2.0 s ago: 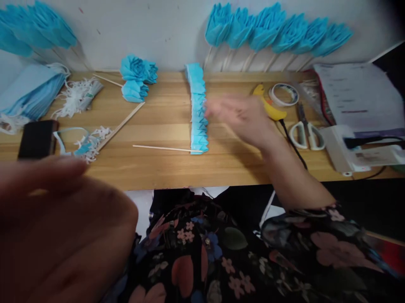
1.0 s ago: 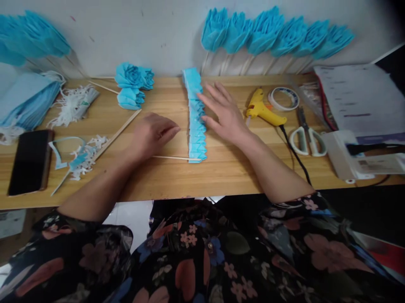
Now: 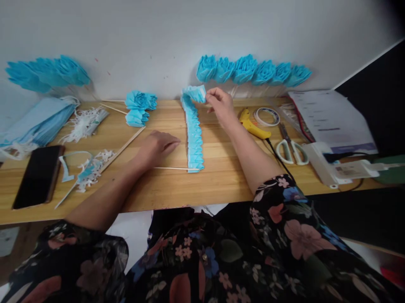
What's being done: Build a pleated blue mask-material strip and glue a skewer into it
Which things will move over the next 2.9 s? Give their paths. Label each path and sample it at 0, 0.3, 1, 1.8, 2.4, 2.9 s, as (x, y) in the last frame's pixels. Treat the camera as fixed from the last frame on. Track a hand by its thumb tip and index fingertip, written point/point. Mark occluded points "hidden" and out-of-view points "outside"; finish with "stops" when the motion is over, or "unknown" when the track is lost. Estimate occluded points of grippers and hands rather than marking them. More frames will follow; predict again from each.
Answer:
pleated blue mask-material strip: (193, 126) (194, 128) (194, 136) stops
left hand: (179, 143)/(180, 145) (172, 126)/(175, 124) (183, 117)/(180, 119) (189, 120)/(184, 126) (189, 123)/(183, 128) (189, 119)/(185, 127)
right hand: (202, 92)/(204, 99) (203, 89)/(203, 95) (206, 110)/(196, 110) (194, 123)/(201, 127) stops

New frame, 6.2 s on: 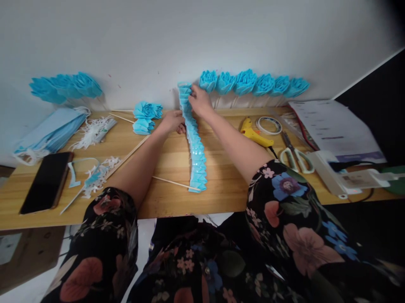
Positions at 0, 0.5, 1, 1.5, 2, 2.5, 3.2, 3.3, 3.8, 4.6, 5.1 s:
yellow hot glue gun: (253, 134) (253, 134) (253, 134) (253, 134) (253, 134) (247, 131) (237, 122) (234, 112) (234, 150) (253, 95) (227, 157)
left hand: (186, 122)/(190, 120) (187, 119)/(189, 121) (178, 110)/(179, 109) (183, 104)/(183, 102) (170, 119)/(172, 113) (178, 139)/(181, 136) (175, 141)/(176, 138) (174, 141)/(176, 138) (177, 146)/(181, 143) stops
right hand: (189, 98)/(184, 89) (203, 112)/(196, 103) (205, 119)/(198, 110) (204, 120)/(195, 112) (234, 130)/(225, 120) (251, 140)/(251, 120) (233, 116)/(230, 119) (229, 107)/(226, 110) (231, 155)/(224, 150) (242, 109)/(245, 105) (228, 164)/(213, 156)

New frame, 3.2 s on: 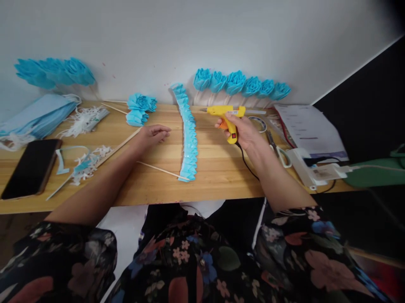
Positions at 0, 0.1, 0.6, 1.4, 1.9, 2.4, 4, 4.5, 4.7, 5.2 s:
yellow hot glue gun: (227, 115) (224, 106) (223, 140) (242, 92) (217, 147) (212, 150) (210, 153) (220, 149) (214, 154) (208, 158)
left hand: (168, 132)/(170, 131) (167, 133)/(170, 131) (169, 138)/(174, 136) (171, 139)/(175, 138) (170, 139)/(175, 138) (171, 139)/(173, 137) (184, 162)/(174, 165) stops
right hand: (222, 110)/(221, 114) (219, 101)/(217, 105) (219, 145)/(214, 143) (232, 105)/(235, 102) (217, 154)/(204, 147) (212, 159)/(198, 149) (209, 165)/(196, 152) (217, 163)/(201, 148) (215, 167)/(199, 154) (208, 172)/(193, 159)

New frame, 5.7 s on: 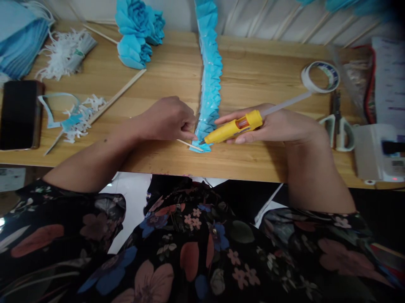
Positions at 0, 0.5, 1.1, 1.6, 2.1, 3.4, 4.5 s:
yellow hot glue gun: (237, 126) (237, 126) (237, 126) (241, 126) (239, 126) (245, 122) (254, 115)
right hand: (233, 146)/(213, 125) (234, 146)/(214, 126) (233, 147)/(214, 127) (235, 144)/(216, 125) (233, 144)/(216, 125) (237, 143)/(219, 123) (245, 135)/(226, 113)

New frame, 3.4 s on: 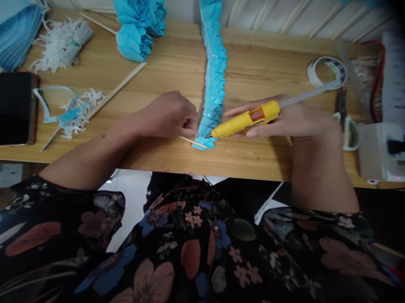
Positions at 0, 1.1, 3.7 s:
yellow hot glue gun: (249, 119) (259, 111) (262, 105)
left hand: (196, 132)/(185, 131) (196, 131)/(185, 132) (200, 125)/(185, 128)
right hand: (240, 140)/(221, 120) (249, 132)/(229, 109) (251, 126)/(233, 105)

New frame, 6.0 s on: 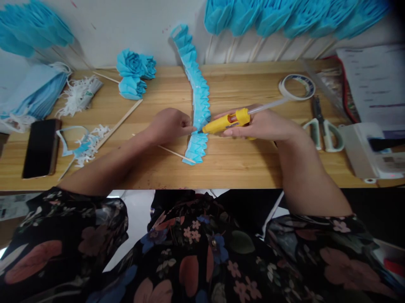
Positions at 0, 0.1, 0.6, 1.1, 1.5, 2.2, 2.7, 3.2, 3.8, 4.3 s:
yellow hot glue gun: (228, 121) (229, 121) (242, 115) (231, 116) (231, 116) (243, 109) (240, 91) (238, 104) (232, 108) (242, 98)
left hand: (194, 127)/(182, 132) (194, 129)/(183, 133) (192, 129)/(183, 134) (192, 130)/(183, 134) (191, 122)/(180, 130) (192, 122)/(183, 130) (191, 115)/(184, 125) (193, 116)/(187, 123) stops
right hand: (222, 136)/(212, 122) (222, 136)/(212, 122) (231, 130)/(223, 115) (223, 129)/(217, 119) (221, 130)/(217, 120) (232, 123)/(227, 115) (227, 103)/(226, 104) (226, 117)/(223, 113) (221, 120)/(221, 118) (230, 108)/(229, 108)

